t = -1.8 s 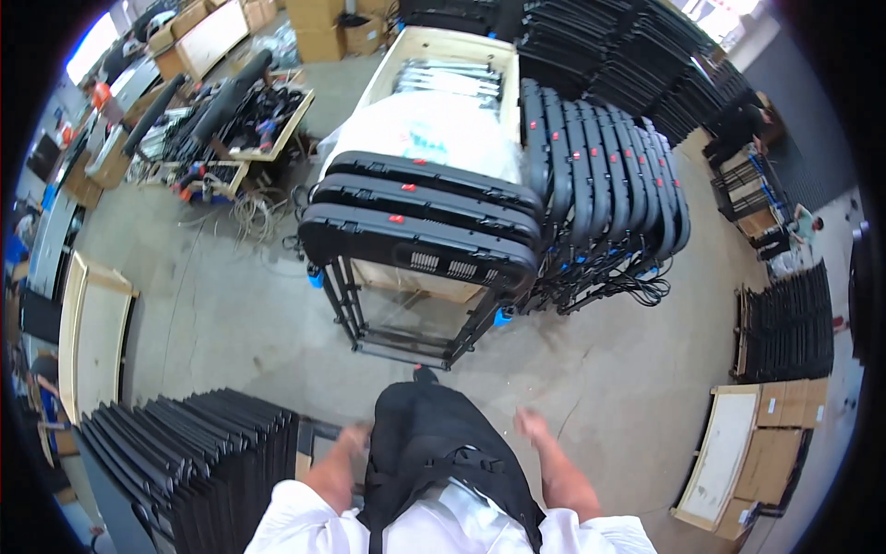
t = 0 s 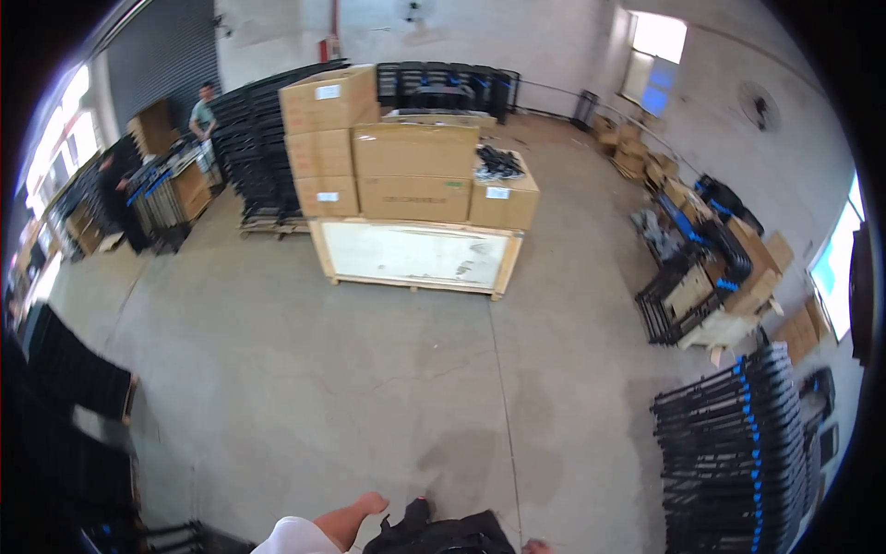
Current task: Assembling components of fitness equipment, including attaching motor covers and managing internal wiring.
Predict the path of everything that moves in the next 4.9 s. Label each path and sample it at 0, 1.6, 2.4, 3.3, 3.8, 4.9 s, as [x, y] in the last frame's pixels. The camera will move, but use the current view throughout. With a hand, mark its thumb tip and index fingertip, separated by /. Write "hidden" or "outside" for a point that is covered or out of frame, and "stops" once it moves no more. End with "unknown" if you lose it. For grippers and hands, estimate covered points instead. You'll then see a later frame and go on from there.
left hand: [411, 497]/[404, 498] [618, 240]/[614, 250] [580, 217]/[577, 223] [552, 189]/[555, 196] [544, 171]/[546, 177] [542, 157]/[543, 162]
right hand: [628, 505]/[621, 506] [639, 298]/[638, 302] [633, 205]/[633, 210] [588, 163]/[589, 167] [550, 136]/[551, 140] [521, 94]/[522, 97]

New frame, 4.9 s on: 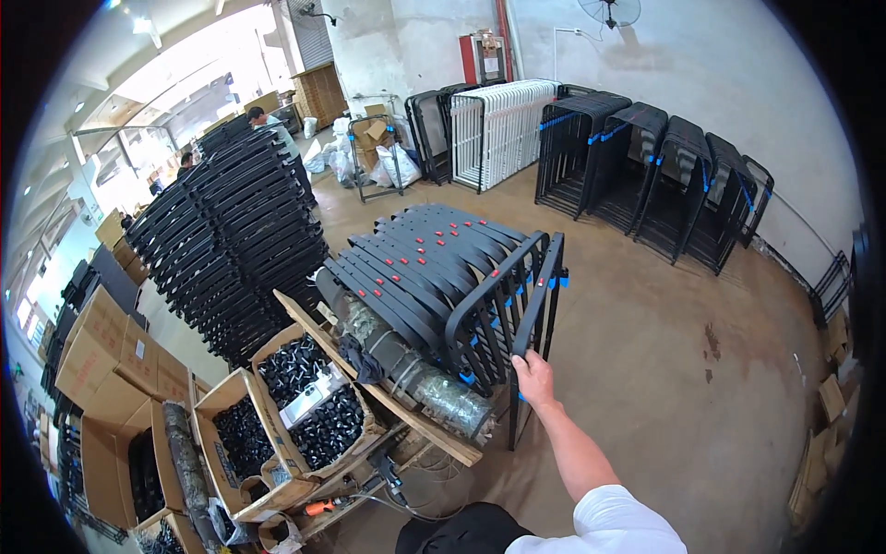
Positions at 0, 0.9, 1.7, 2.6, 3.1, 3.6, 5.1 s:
black tubular treadmill frame with blue clips: [540, 319] [565, 386] hidden [243, 395] [244, 465] [285, 462] [312, 451]
left hand: [370, 544]/[371, 548] [542, 446]/[529, 437] [499, 495]/[487, 491] [228, 501]/[239, 501] [215, 543]/[224, 548] [214, 547]/[214, 548] [327, 532]/[322, 529]
right hand: [515, 358]/[521, 362] [549, 471]/[537, 466] [508, 492]/[505, 497] [541, 476]/[508, 472] [360, 463]/[353, 475] [382, 456]/[383, 460] [411, 471]/[419, 460]

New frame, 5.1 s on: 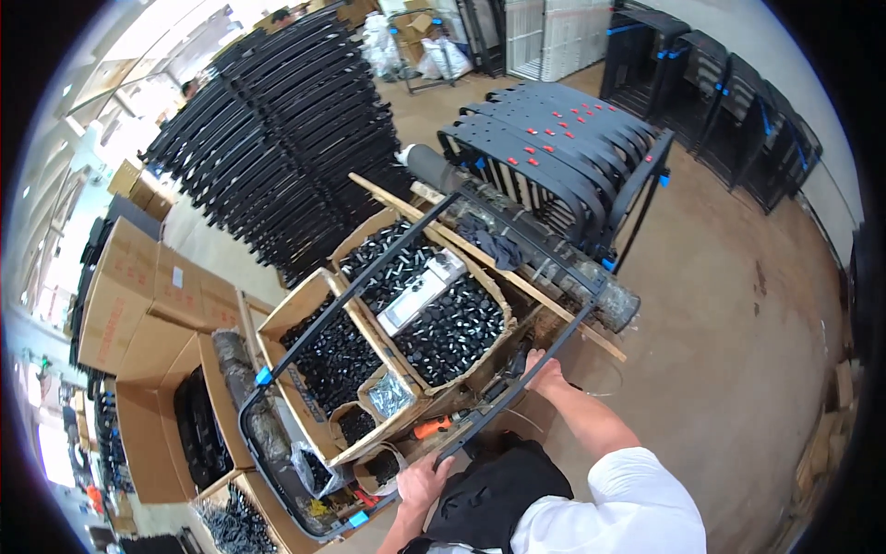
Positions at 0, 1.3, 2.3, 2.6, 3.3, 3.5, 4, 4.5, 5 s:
pneumatic drill with air hose: [519, 366] [633, 291] [624, 296] [630, 300] [567, 220] [501, 173] [474, 162] [473, 169] [473, 170]
left hand: [451, 461]/[440, 458] [631, 254]/[632, 261] [629, 272]/[629, 275] [631, 272]/[632, 273] [546, 178]/[554, 185] [475, 137]/[486, 145] [449, 129]/[456, 134] [446, 132]/[453, 138] [446, 134]/[453, 141]
right hand: [529, 373]/[535, 360] [637, 295]/[645, 306] [627, 311]/[633, 319] [626, 312]/[631, 316] [546, 222]/[559, 231] [485, 178]/[496, 186] [454, 162]/[468, 170] [456, 167]/[468, 175] [453, 173]/[458, 176]

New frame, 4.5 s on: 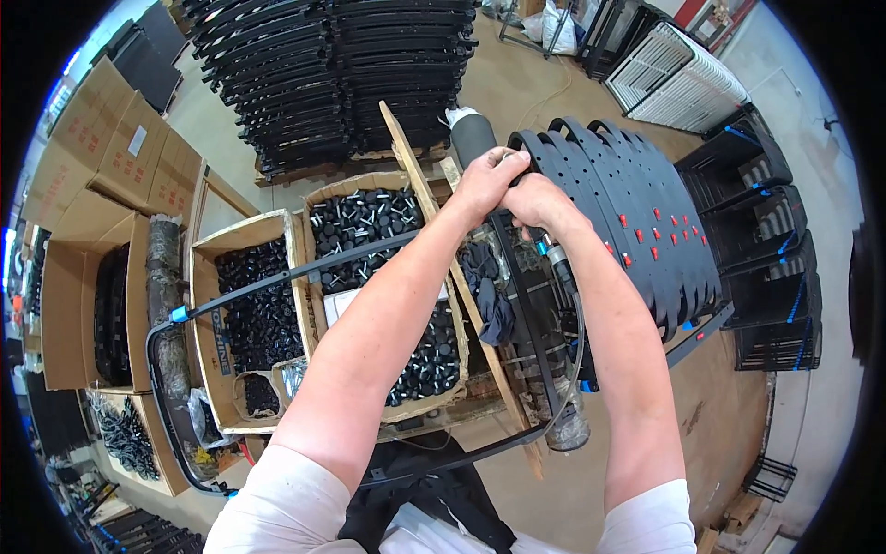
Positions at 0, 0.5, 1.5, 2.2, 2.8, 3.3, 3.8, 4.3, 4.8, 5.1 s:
pneumatic drill with air hose: [523, 201] [518, 200] [290, 250] [291, 258] [291, 264] [365, 485] [361, 515] [362, 518] [373, 518] [376, 520]
left hand: [525, 152]/[528, 161] [523, 153]/[524, 163] [271, 207]/[284, 213] [272, 220]/[288, 225] [272, 225]/[285, 230] [360, 485]/[376, 472] [360, 517]/[367, 506] [362, 521]/[368, 507] [369, 524]/[375, 509] [369, 531]/[373, 514]
right hand: [508, 201]/[515, 216] [500, 201]/[502, 206] [267, 265]/[293, 263] [280, 273]/[298, 274] [291, 283]/[301, 278] [360, 504]/[389, 500] [362, 529]/[387, 517] [363, 532]/[379, 517] [368, 531]/[376, 508] [377, 527]/[379, 508]

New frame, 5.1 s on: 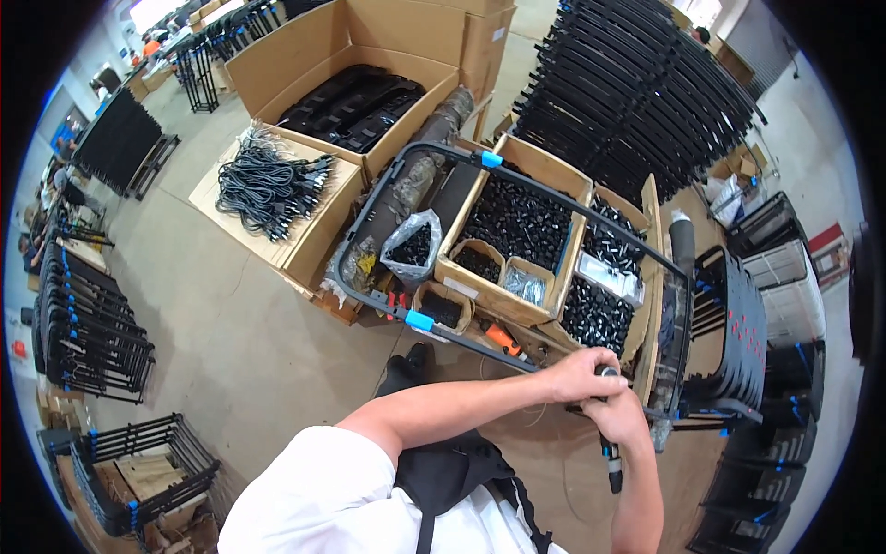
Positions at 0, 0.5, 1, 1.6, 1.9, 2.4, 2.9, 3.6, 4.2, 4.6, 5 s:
pneumatic drill with air hose: [606, 391] [567, 315] [476, 235] [465, 220] [464, 220] [462, 220] [465, 218] [468, 212] [465, 214] [462, 217] [472, 224]
left hand: [622, 386]/[614, 381] [579, 311]/[572, 304] [485, 220]/[473, 232] [471, 206]/[458, 218] [470, 207]/[455, 216] [469, 206]/[456, 214] [471, 205]/[458, 213] [475, 200]/[456, 205] [475, 205]/[455, 210] [472, 207]/[452, 213] [481, 216]/[459, 215]
right hand: [588, 405]/[594, 391] [558, 330]/[570, 304] [481, 262]/[490, 227] [466, 247]/[479, 216] [464, 245]/[478, 216] [459, 244]/[477, 215] [462, 242]/[481, 212] [461, 233]/[481, 206] [461, 239]/[472, 216] [458, 242]/[469, 219] [471, 248]/[486, 223]

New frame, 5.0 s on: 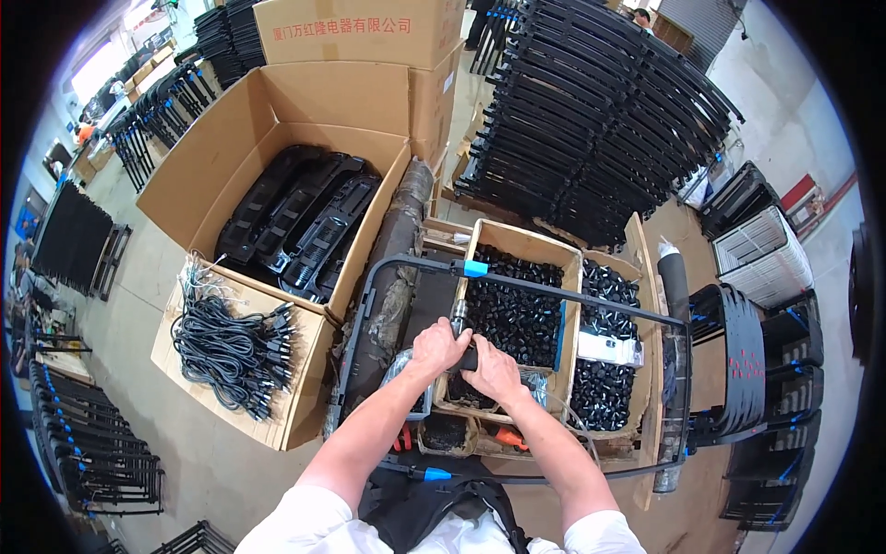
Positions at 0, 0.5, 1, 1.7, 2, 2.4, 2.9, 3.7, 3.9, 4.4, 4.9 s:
pneumatic drill with air hose: [461, 343] [466, 341] [467, 336] [469, 328] [470, 331] [468, 335] [467, 343] [418, 509] [408, 511] [412, 500] [413, 496]
left hand: [469, 333]/[443, 331] [473, 332]/[449, 330] [474, 327]/[450, 323] [477, 318]/[451, 315] [478, 322]/[452, 317] [479, 325]/[451, 319] [478, 333]/[450, 328] [429, 514]/[413, 505] [413, 508]/[407, 508] [418, 501]/[408, 498] [421, 495]/[409, 491]
right hand: [465, 372]/[476, 339] [472, 371]/[484, 337] [471, 367]/[484, 332] [474, 359]/[482, 325] [473, 362]/[478, 335] [472, 366]/[476, 338] [470, 373]/[475, 343] [434, 538]/[431, 515] [423, 540]/[422, 511] [422, 532]/[427, 504] [421, 528]/[430, 499]

